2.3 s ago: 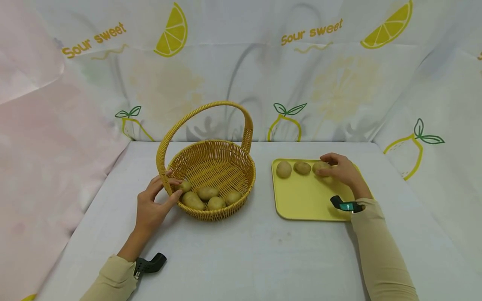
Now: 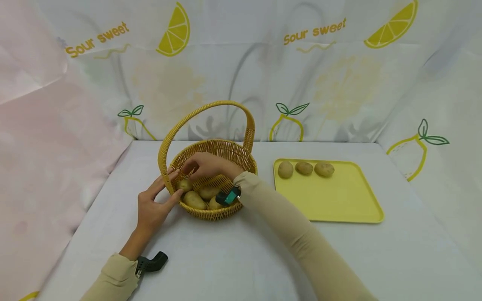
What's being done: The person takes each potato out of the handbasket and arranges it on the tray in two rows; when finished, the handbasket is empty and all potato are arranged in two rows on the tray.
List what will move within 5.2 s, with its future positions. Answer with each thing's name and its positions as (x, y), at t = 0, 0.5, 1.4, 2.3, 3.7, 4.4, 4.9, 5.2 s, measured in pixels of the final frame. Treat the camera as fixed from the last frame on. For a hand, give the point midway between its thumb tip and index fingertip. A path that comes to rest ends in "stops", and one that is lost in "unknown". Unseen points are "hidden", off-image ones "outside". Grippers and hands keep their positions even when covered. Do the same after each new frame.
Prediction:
oval yellow-brown potato: (185, 185) (186, 185) (187, 175) (188, 164) (196, 154) (206, 157) (215, 160) (221, 161)
right hand: (180, 177) (179, 184) (179, 179) (177, 167) (188, 157) (198, 160) (207, 161) (213, 163)

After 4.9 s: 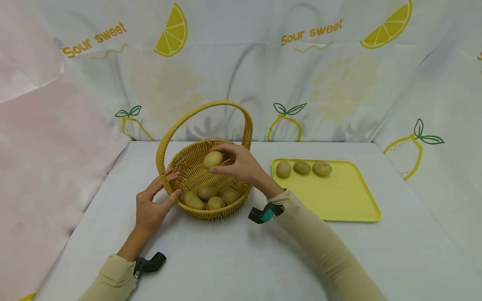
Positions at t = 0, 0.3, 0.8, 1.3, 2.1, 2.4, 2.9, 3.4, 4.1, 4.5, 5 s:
oval yellow-brown potato: (213, 160) (219, 161) (230, 161) (243, 161) (262, 160) (268, 160) (281, 160) (291, 160) (307, 160) (316, 156) (330, 155)
right hand: (205, 161) (211, 163) (222, 162) (236, 162) (256, 162) (261, 162) (275, 162) (286, 161) (301, 160) (310, 157) (324, 153)

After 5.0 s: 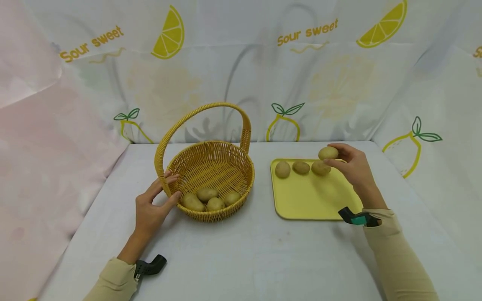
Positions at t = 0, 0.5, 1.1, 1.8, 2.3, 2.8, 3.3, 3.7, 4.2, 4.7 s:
oval yellow-brown potato: (328, 154) (339, 155) (343, 160) (342, 166) stops
right hand: (323, 153) (334, 154) (340, 158) (339, 164) (338, 166) (338, 166) (340, 156) (311, 146) (265, 149) (228, 154)

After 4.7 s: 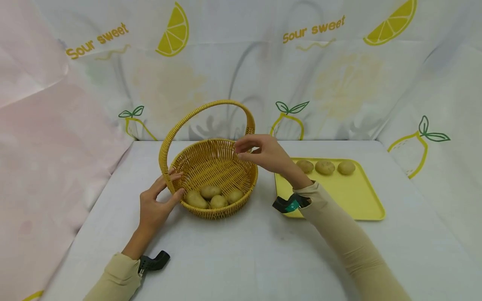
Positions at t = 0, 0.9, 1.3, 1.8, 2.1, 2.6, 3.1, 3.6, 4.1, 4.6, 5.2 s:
oblong yellow-brown potato: (210, 191) (210, 191) (208, 191) (208, 187) (207, 182) (207, 181) (203, 172) (204, 166) (207, 164) (209, 164) (215, 168)
right hand: (231, 152) (198, 184) (199, 190) (201, 187) (199, 182) (200, 180) (197, 172) (197, 168) (201, 164) (203, 164) (210, 169)

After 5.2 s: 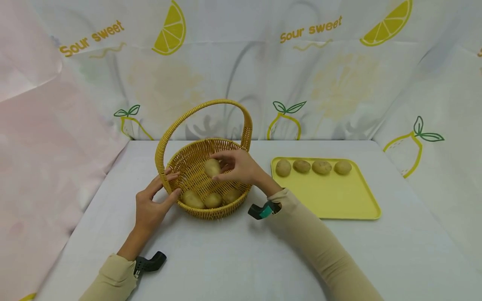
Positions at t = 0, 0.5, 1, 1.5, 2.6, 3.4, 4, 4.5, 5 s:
oblong yellow-brown potato: (212, 168) (221, 169) (231, 170) (242, 171) (267, 175) (280, 180) (282, 184) stops
right hand: (207, 169) (216, 170) (226, 171) (237, 171) (262, 176) (274, 180) (277, 182) stops

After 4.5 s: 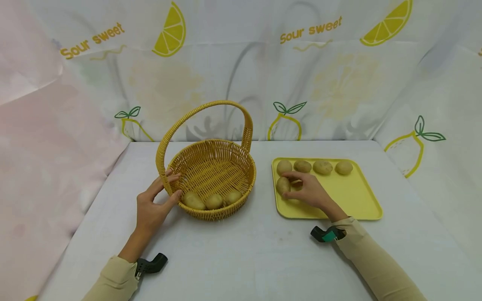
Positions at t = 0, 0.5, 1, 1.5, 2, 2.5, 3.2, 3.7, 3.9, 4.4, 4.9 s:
small rounded potato: (214, 201) (214, 201) (214, 201) (214, 201) (214, 201) (214, 201) (200, 182) (208, 178) (207, 178) (208, 178) (206, 171)
rounded yellow-brown potato: (232, 197) (232, 197) (232, 197) (232, 197) (232, 197) (228, 198) (216, 182) (223, 182) stops
right hand: (278, 186) (279, 185) (280, 185) (272, 173) (233, 176) (221, 193) (203, 169) (205, 175) (202, 177) (200, 179) (199, 172)

